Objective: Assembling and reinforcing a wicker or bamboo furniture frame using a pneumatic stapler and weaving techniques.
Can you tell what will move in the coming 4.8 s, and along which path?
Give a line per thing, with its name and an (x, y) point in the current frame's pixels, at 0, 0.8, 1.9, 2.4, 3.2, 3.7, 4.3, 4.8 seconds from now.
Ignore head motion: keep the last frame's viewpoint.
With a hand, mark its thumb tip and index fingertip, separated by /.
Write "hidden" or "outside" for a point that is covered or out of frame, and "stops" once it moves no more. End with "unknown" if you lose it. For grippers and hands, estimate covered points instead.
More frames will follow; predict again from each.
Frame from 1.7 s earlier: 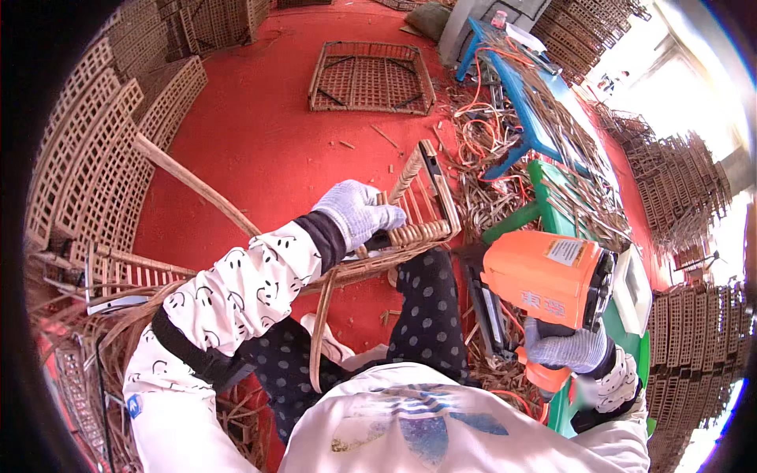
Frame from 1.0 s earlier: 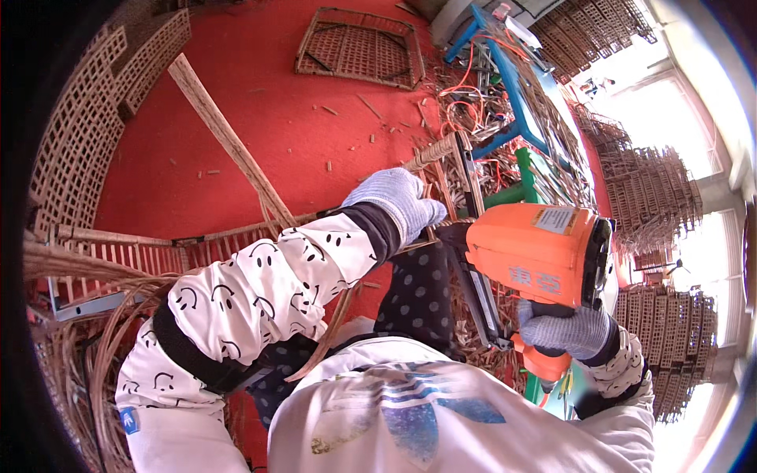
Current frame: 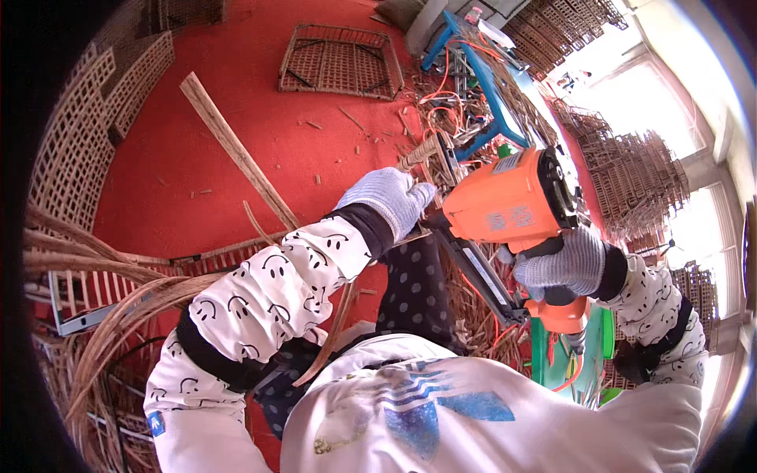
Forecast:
orange pneumatic stapler: (511, 219) (570, 236) (563, 241) stops
woven wicker frame with metal rim: (278, 248) (370, 218) (407, 237) (354, 234) (350, 232) (331, 221) (302, 252) (294, 257)
yellow-handled cutters: hidden hidden (565, 359) (508, 218) (458, 196) (538, 287) (571, 332) (571, 332)
long wicker binding strip: (237, 151) hidden hidden hidden hidden (336, 124) (382, 138) (484, 76)
left hand: (431, 186)/(408, 198) (380, 237)/(414, 210) (394, 212)/(400, 189) (400, 189)/(398, 187) (398, 173)/(390, 150) (372, 192)/(346, 157) (393, 230)/(376, 212) (409, 239)/(378, 208)
right hand: (523, 283)/(512, 265) (543, 250)/(553, 249) (559, 365)/(565, 359) (508, 240)/(515, 197) (462, 213)/(469, 181) (564, 306)/(580, 306) (401, 192)/(397, 195) (474, 189)/(455, 201)

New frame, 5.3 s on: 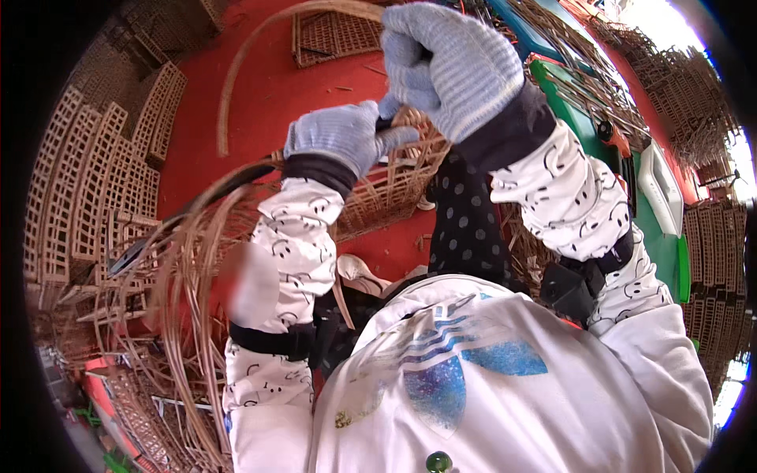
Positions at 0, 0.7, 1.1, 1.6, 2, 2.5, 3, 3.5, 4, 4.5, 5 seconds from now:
woven wicker frame with metal rim: (349, 195) (345, 149) (357, 146) (366, 132) (380, 107) (334, 128) (286, 194) (290, 210) (284, 213) (319, 200) (347, 195)
long wicker binding strip: (319, 9) hidden hidden hidden hidden (374, 17) outside (288, 7) (275, 36) (302, 41) (336, 51)
left hand: (415, 136)/(369, 122) (359, 56)/(316, 45) (367, 93)/(337, 85) (374, 95)/(349, 91) (381, 64)/(354, 61) (405, 91)/(365, 88) (424, 156)/(385, 148) (425, 175)/(386, 156) (422, 179)/(402, 117) (408, 173)/(396, 161) (409, 169)/(398, 159)
right hand: (382, 44)/(402, 63) (411, 198)/(404, 202) (407, 237)/(394, 242) (411, 232)/(398, 231) (396, 244)/(395, 247) (445, 75)/(443, 65) (424, 60)/(411, 75) (418, 62)/(406, 77) (353, 85)/(356, 91) (459, 178)/(446, 167) (419, 184)/(415, 193)

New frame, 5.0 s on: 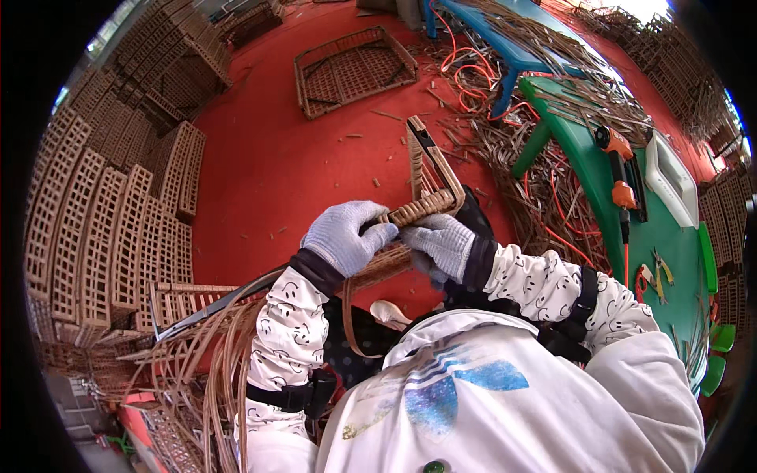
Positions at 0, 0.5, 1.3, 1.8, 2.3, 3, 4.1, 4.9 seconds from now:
orange pneumatic stapler: (621, 168) (621, 168) (621, 168) (621, 168) (621, 168) (621, 168) (538, 157) (427, 174)
woven wicker frame with metal rim: (343, 260) (323, 271) (321, 265) (316, 260) (339, 212) (355, 189) (342, 175) (341, 170)
long wicker binding strip: (314, 132) (349, 144) (447, 257) (421, 176) (329, 60) (376, 193) (401, 143) (386, 56)
left hand: (392, 231)/(384, 222) (393, 242)/(386, 217) (399, 247)/(392, 208) (406, 232)/(383, 213) (371, 159)/(346, 153) (335, 133)/(323, 128) (353, 124)/(334, 118) (352, 100)/(345, 107)
right hand: (405, 242)/(405, 250) (429, 245)/(442, 267) (478, 269)/(488, 292) (388, 153)/(374, 142) (603, 23)/(563, 16) (650, 209)/(654, 206) (542, 184)/(540, 160) (447, 180)/(410, 182)

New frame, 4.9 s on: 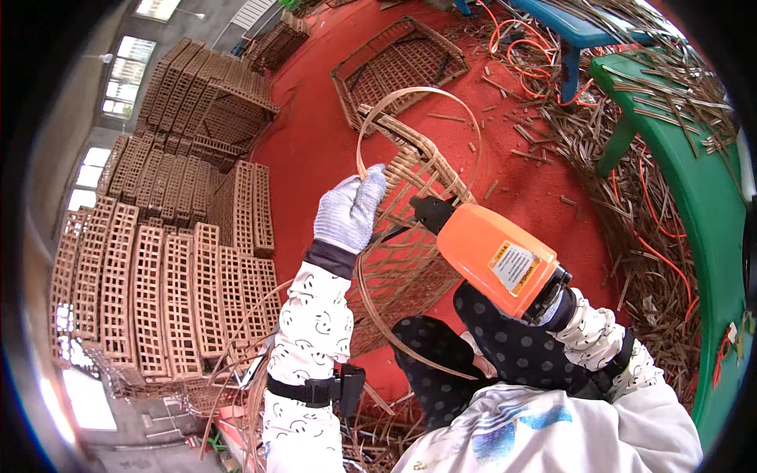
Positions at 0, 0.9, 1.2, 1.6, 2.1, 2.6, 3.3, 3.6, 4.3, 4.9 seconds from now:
orange pneumatic stapler: (497, 258) (731, 209) (735, 249) stops
woven wicker frame with metal rim: (390, 266) (418, 297) (389, 345) (383, 375) (389, 375) (386, 374) (388, 365) (383, 385) (378, 372) (387, 349)
long wicker binding strip: (408, 91) (513, 173) (585, 257) (601, 423) (575, 418) (562, 389) (566, 363) (560, 375) (510, 379) (486, 250)
left hand: (381, 175)/(380, 174) (425, 228)/(421, 214) (466, 299)/(458, 270) (463, 368)/(446, 333) (467, 363)/(460, 332) (483, 347)/(460, 326) (474, 318)/(455, 292) (463, 348)/(430, 304) (450, 327)/(437, 308) (496, 344)/(463, 314)
right hand: (521, 268)/(479, 259) (728, 229)/(739, 207) (638, 253)/(652, 186) (542, 397)/(506, 391) (519, 412)/(511, 404) (562, 382)/(525, 365) (523, 389)/(520, 385) (495, 385)/(491, 357) (494, 341)/(472, 331) (481, 317)/(481, 344)

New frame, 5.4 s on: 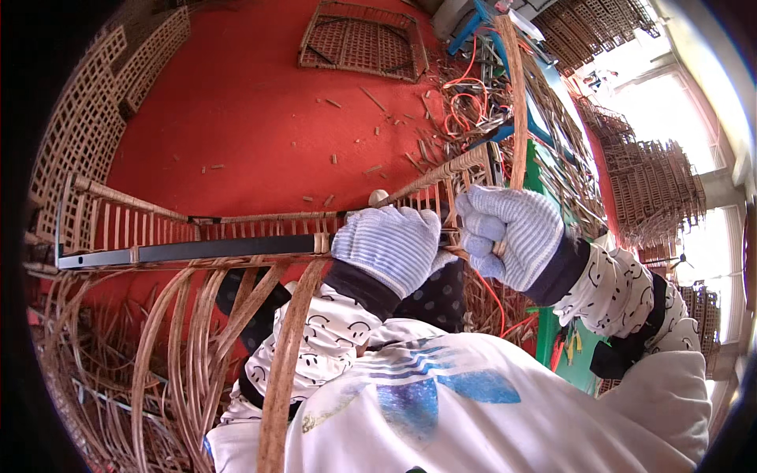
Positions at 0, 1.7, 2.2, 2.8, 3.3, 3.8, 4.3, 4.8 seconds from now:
orange pneumatic stapler: (583, 273) (583, 273) (583, 273) (579, 268) (575, 265) (573, 261) (525, 212) (436, 198)
woven wicker frame with metal rim: (290, 236) (367, 208) (336, 203) (373, 198) (393, 185) (380, 154) (384, 152) (392, 137)
long wicker binding strip: (518, 124) (579, 233) (603, 220) (493, 40) (414, 213) (462, 200) (468, 86) (459, 32)
left hand: (447, 256)/(412, 231) (428, 204)/(426, 169) (429, 208)/(416, 170) (439, 191)/(415, 168) (403, 142)/(396, 122) (420, 111)/(404, 87) (428, 101)/(417, 91) (433, 89)/(418, 102)
right hand: (473, 186)/(469, 212) (538, 260)/(521, 282) (559, 235)/(539, 254) (493, 76)/(496, 78) (578, 266)/(583, 273) (565, 274)/(576, 267) (520, 230)/(517, 208) (456, 192)/(440, 170)

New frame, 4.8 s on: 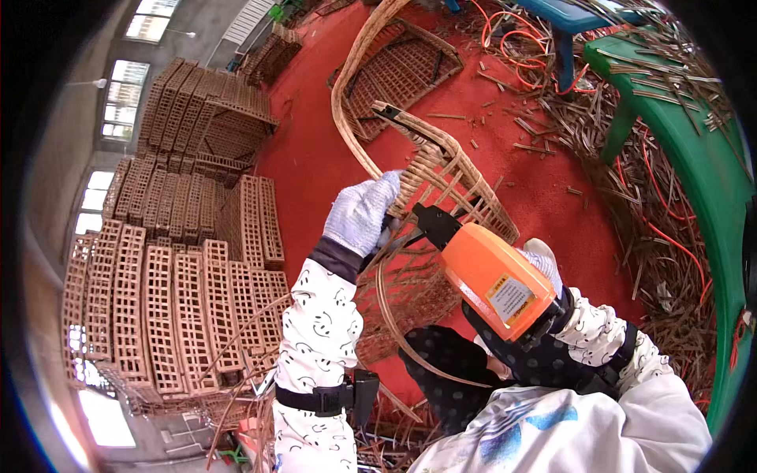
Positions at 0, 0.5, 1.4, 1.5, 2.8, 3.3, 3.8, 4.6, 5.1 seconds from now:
orange pneumatic stapler: (497, 278) (493, 284) (539, 246) (556, 232) (736, 219) stops
woven wicker frame with metal rim: (402, 266) (399, 269) (417, 271) (412, 277) (432, 312) (386, 357) (381, 354) (402, 354) (387, 370)
long wicker binding strip: (341, 95) (371, 100) (375, 81) (360, 80) (454, 146) (487, 158) (474, 262) (508, 397) (501, 394)
left hand: (393, 177)/(405, 190) (398, 183)/(407, 191) (404, 178)/(420, 179) (403, 181)/(418, 184) (446, 228)/(441, 229) (473, 339)/(438, 311) (475, 321)/(447, 295) (472, 293)/(471, 285) (444, 312)/(444, 297)
right hand: (510, 263)/(481, 246) (513, 267)/(480, 252) (528, 296)/(524, 255) (550, 292)/(547, 246) (452, 236)/(441, 187) (544, 259)/(544, 356) (518, 381)/(522, 388) (555, 361)/(522, 364) (465, 332)/(467, 317)

